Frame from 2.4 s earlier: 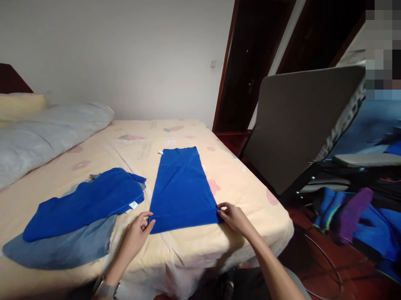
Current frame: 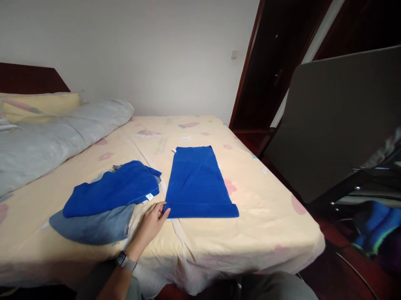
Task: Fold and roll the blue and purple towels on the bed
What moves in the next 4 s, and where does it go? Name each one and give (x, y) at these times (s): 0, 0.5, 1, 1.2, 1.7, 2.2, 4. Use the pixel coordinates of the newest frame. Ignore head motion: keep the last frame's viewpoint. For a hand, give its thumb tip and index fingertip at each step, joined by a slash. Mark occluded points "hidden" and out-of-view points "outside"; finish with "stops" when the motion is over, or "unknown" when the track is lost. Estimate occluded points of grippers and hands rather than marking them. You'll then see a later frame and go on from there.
royal blue towel with white tag: (199, 183) (196, 185) (196, 190) (196, 192) (195, 183) stops
left hand: (168, 209)/(167, 204) (160, 217)/(168, 207) (160, 223)/(165, 220) (160, 225)/(168, 218) (166, 204)/(165, 208) unknown

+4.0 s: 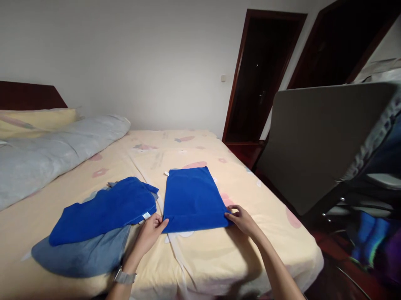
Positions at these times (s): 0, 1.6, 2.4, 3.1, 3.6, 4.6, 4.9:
royal blue towel with white tag: (193, 201) (193, 198) (195, 215) (195, 203) (194, 202) (194, 210) (194, 210)
right hand: (225, 212)/(227, 210) (226, 209)/(227, 206) (237, 232)/(234, 230) (231, 208)/(227, 208) (226, 205)/(224, 204) (225, 210)/(224, 209) (228, 209)/(225, 207)

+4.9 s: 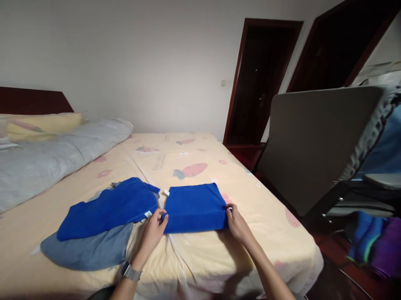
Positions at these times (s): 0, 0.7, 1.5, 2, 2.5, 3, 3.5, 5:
royal blue towel with white tag: (195, 209) (197, 216) (196, 203) (197, 204) (197, 207) (202, 224) (201, 221) (198, 209)
right hand: (227, 208)/(225, 207) (232, 220)/(231, 212) (227, 203)/(225, 205) (226, 205)/(228, 200) (228, 205)/(226, 201) (238, 227)/(236, 223) (240, 237)/(229, 224) (229, 207)/(223, 204)

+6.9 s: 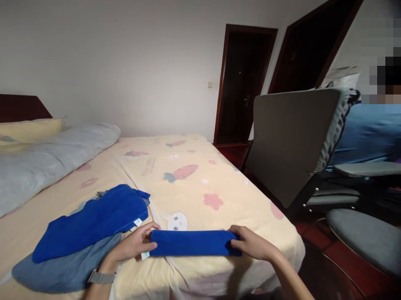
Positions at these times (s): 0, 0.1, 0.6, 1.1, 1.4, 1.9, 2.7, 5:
royal blue towel with white tag: (195, 243) (195, 244) (199, 239) (203, 230) (213, 199) (251, 190) stops
left hand: (159, 245)/(161, 232) (157, 241)/(160, 229) (155, 231)/(160, 221) unknown
right hand: (235, 243)/(229, 244) (234, 245)/(233, 247) (242, 245)/(247, 245) (242, 240)/(244, 242) (242, 214)/(237, 209) (258, 202)/(262, 197) (218, 205)/(216, 204) unknown

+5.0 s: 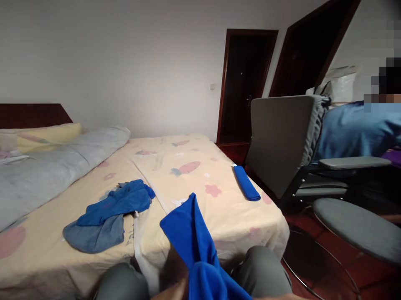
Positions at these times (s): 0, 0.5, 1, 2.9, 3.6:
royal blue towel with white tag: hidden hidden (202, 261) (189, 200) (190, 202)

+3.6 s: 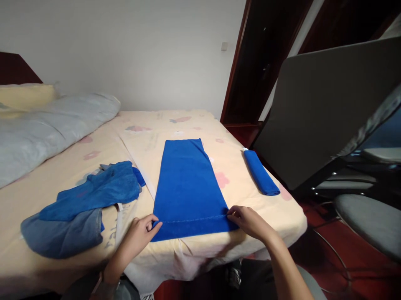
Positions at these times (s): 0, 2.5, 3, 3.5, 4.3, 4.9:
royal blue towel with white tag: (189, 192) (190, 182) (187, 182) (187, 183) (189, 187) (188, 180)
left hand: (162, 222)/(159, 226) (160, 212)/(162, 204) (156, 213)/(157, 204) (157, 212)/(157, 205) (157, 222)/(158, 223) (157, 213)/(160, 211)

